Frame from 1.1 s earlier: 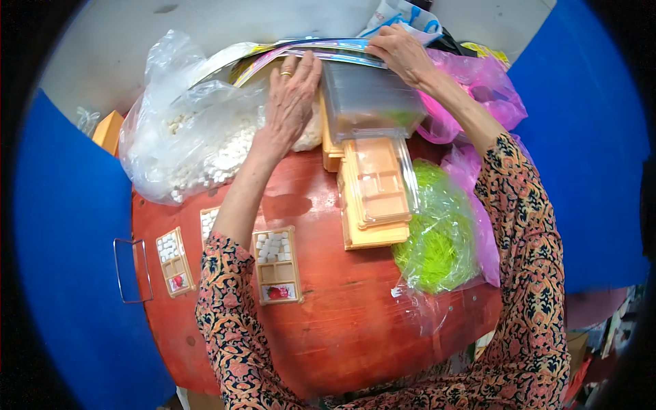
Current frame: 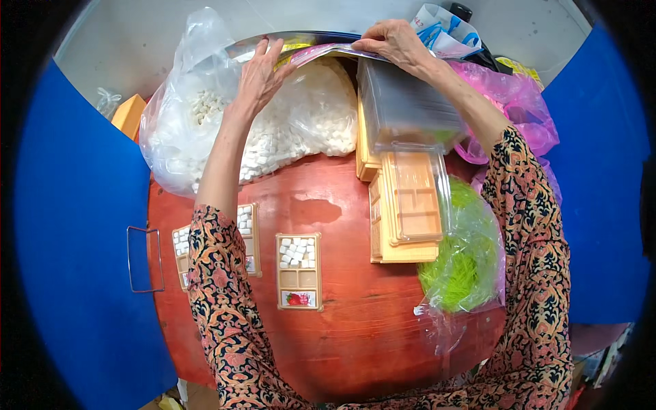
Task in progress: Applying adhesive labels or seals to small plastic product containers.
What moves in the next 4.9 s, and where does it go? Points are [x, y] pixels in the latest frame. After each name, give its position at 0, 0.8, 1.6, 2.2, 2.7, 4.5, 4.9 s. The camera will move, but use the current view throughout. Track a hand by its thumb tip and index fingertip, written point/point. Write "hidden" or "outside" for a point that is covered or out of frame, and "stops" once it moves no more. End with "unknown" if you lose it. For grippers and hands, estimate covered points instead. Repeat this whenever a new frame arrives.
multicolored printed label sheet: [338, 48] [325, 50] [318, 52] [379, 55] [460, 218] [489, 172] [501, 186]
left hand: [292, 64]/[279, 41] [294, 68]/[281, 56] [294, 56]/[290, 57] [297, 54]/[295, 52] [269, 75]/[281, 85] [147, 206]/[133, 158] [218, 266]/[160, 168]
right hand: [357, 44]/[366, 41] [344, 58]/[349, 50] [337, 50]/[337, 48] [435, 18]/[434, 14] [539, 258]/[548, 268] [594, 138]/[580, 113] [585, 155]/[578, 121]

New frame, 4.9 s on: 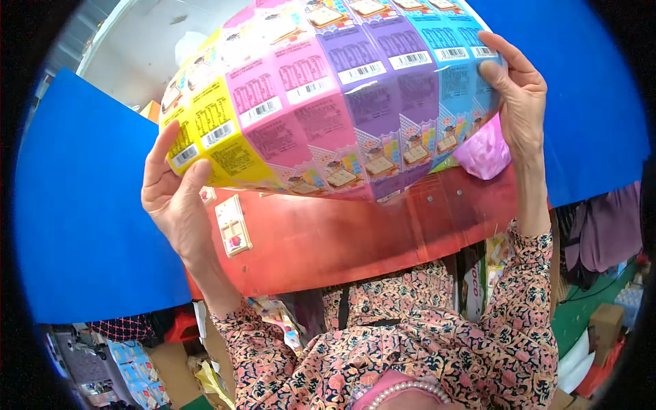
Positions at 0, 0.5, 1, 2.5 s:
multicolored printed label sheet: [336, 94] [346, 82] [348, 150] [363, 218]
left hand: [204, 160]/[176, 126] [207, 164]/[194, 142] [169, 165]/[165, 163] [330, 189]/[312, 188]
right hand: [489, 62]/[486, 34] [502, 94]/[508, 73] [521, 107]/[527, 97] [433, 183]/[433, 172]

